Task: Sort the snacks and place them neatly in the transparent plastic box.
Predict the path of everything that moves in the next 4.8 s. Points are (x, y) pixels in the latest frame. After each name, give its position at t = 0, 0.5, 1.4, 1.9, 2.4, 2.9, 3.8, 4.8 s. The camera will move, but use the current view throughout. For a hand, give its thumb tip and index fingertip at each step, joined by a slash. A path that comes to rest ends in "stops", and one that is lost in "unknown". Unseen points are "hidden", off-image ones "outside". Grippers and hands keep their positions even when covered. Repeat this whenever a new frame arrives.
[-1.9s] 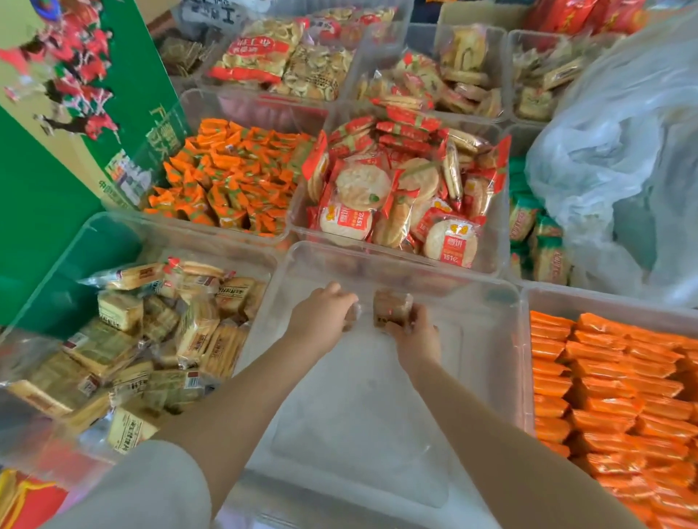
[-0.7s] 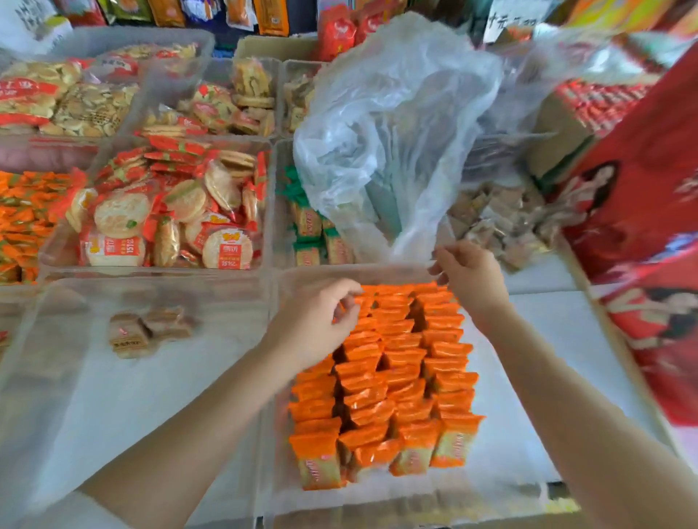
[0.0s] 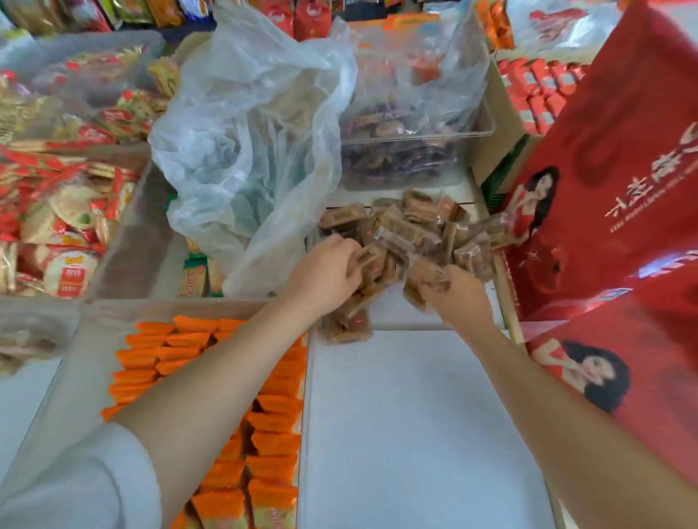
brown wrapped biscuit pack: (369, 263) (383, 266) outside (81, 365) (60, 382) (34, 358) (43, 356) (43, 356)
brown wrapped biscuit pack: (426, 279) (467, 305) outside (49, 356) (40, 351) (40, 351) (45, 354) (37, 360)
left hand: (359, 265)/(361, 250) (378, 276)/(372, 259) outside (59, 377)/(58, 370) (58, 393)/(54, 386) (5, 371)/outside (14, 368)/(13, 338) outside
right hand: (420, 284)/(434, 284) (476, 282)/(458, 283) outside/(17, 333) (86, 344)/(96, 321) (60, 379)/(70, 350) (57, 360)/(45, 337) (80, 365)/(84, 342) (73, 353)/(70, 324)

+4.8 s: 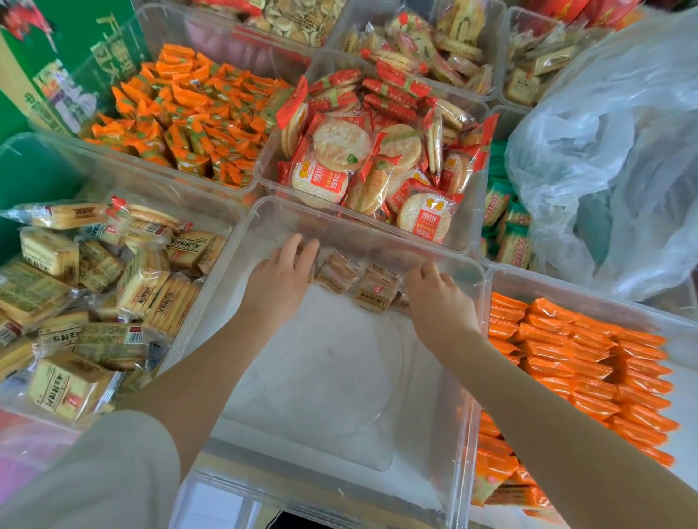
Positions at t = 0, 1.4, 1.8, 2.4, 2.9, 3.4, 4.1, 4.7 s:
brown wrapped biscuit pack: (405, 300) hidden hidden hidden hidden (420, 292) stops
brown wrapped biscuit pack: hidden hidden (653, 317) outside (340, 358) (299, 286) (293, 282) (287, 279)
brown wrapped biscuit pack: hidden (682, 325) outside outside (440, 296) (345, 297) (345, 304) (336, 296)
left hand: (291, 295)/(303, 248) outside (660, 325)/(642, 300) outside (352, 367)/(323, 310) (278, 295)/(308, 267) (341, 295)/(355, 276) outside
right hand: (422, 301)/(414, 269) outside outside outside (459, 312)/(482, 275) (343, 297)/(358, 272) (404, 282)/(411, 274) outside

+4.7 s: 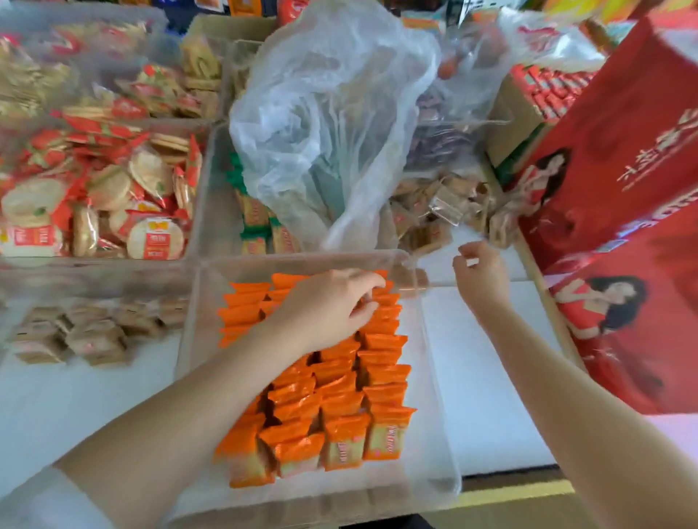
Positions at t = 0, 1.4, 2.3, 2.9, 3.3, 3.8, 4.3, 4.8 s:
brown wrapped biscuit pack: (98, 341) (98, 341) (98, 341) (98, 341) (98, 341) (90, 365) (97, 362) (95, 350)
brown wrapped biscuit pack: hidden (484, 238) (124, 366) (139, 348) (114, 352) (124, 360) (127, 370) (111, 355)
brown wrapped biscuit pack: hidden (558, 236) (133, 327) (166, 335) (171, 334) (178, 331) (184, 329) (184, 329)
left hand: (378, 295)/(389, 275) (487, 261)/(465, 240) (149, 384)/(121, 378) (153, 364)/(122, 350) (114, 367)/(90, 348) (61, 354)/(78, 333) (57, 413)/(89, 357) (80, 396)/(86, 343)
right hand: (459, 258)/(460, 249) (566, 216)/(542, 212) (122, 326)/(127, 287) (172, 316)/(170, 306) (100, 372)/(127, 338) (156, 350)/(139, 325) (147, 358)/(135, 332) (119, 344)/(119, 313)

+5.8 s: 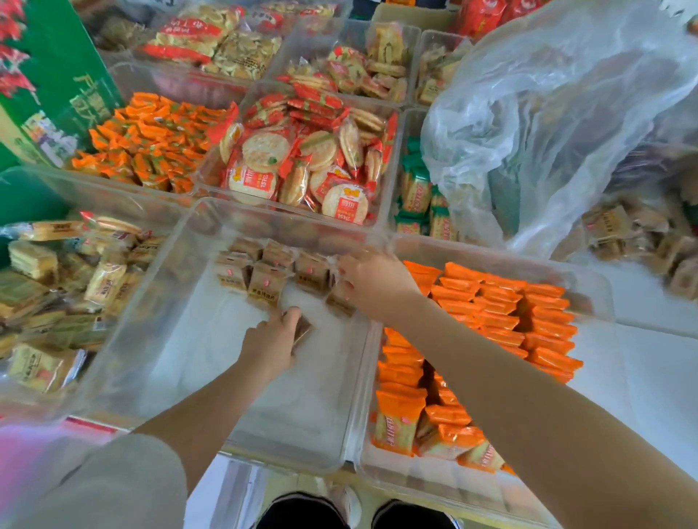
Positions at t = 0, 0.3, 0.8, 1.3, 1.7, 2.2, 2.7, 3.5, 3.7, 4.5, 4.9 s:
brown wrapped biscuit pack: (298, 330) (296, 308) (285, 292) (296, 292) (307, 291) stops
brown wrapped biscuit pack: hidden hidden hidden hidden hidden hidden (678, 222) (663, 229) outside (417, 370) (231, 325)
brown wrapped biscuit pack: hidden hidden hidden hidden hidden outside (697, 270) outside outside (477, 353) (300, 330)
left hand: (295, 348)/(294, 313) (305, 307)/(299, 299) (277, 319)/(277, 284) (242, 327)/(268, 278) (297, 301)/(306, 275) (571, 278)/(581, 263) (691, 274)/(689, 263) (673, 247)/(649, 219) outside (442, 402)/(403, 292) (245, 326)/(232, 302)
right hand: (346, 271)/(342, 263) (347, 278)/(339, 256) (300, 307)/(300, 281) (320, 293)/(317, 276) (369, 247)/(382, 250) (633, 286)/(629, 290) (667, 276)/(690, 279) outside outside (446, 337)/(426, 326) (289, 329)/(311, 317)

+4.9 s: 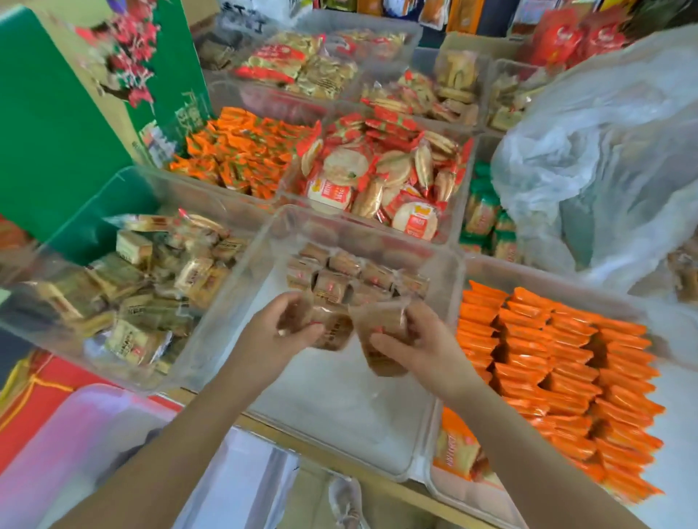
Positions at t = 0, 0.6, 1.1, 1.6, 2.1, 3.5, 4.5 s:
brown wrapped biscuit pack: (320, 323) (304, 297) (301, 296) (297, 294) stops
brown wrapped biscuit pack: (384, 336) (323, 304) (326, 310) (334, 304) stops
brown wrapped biscuit pack: hidden hidden hidden hidden hidden (678, 313) (476, 342)
brown wrapped biscuit pack: hidden hidden hidden hidden hidden outside (508, 290)
left hand: (326, 326)/(314, 302) (282, 300)/(298, 285) (273, 296)/(292, 283) (281, 311)/(297, 289) (557, 366)/(553, 349) (645, 316)/(622, 287) (463, 332)/(435, 296)
right hand: (370, 333)/(385, 325) (320, 304)/(339, 290) (342, 323)/(338, 293) (343, 303)/(357, 275) (691, 352)/(684, 348) outside (503, 287)/(503, 270)

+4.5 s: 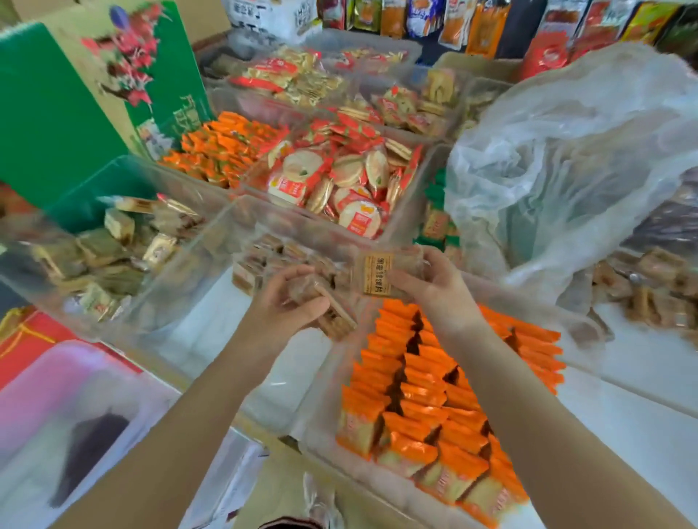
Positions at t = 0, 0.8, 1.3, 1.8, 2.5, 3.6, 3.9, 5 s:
brown wrapped biscuit pack: (275, 287) (275, 287) (282, 290) (288, 293) (276, 293) (267, 286) (267, 286) hidden
brown wrapped biscuit pack: (325, 307) (287, 312) (274, 303) (272, 306) (273, 293) (289, 296) (295, 297) hidden
brown wrapped biscuit pack: (387, 273) (314, 310) hidden hidden hidden (323, 314) hidden hidden
left hand: (330, 302)/(319, 272) (292, 322)/(297, 295) (290, 306)/(285, 283) (259, 310)/(277, 281) (248, 293)/(263, 285) (304, 318)/(303, 293) (455, 323)/(463, 306) (598, 335)/(589, 309)
right hand: (388, 272)/(394, 257) (325, 307)/(329, 310) (298, 303)/(299, 280) (298, 309)/(304, 296) (303, 300)/(305, 276) (388, 283)/(392, 286) (550, 314)/(547, 318) outside

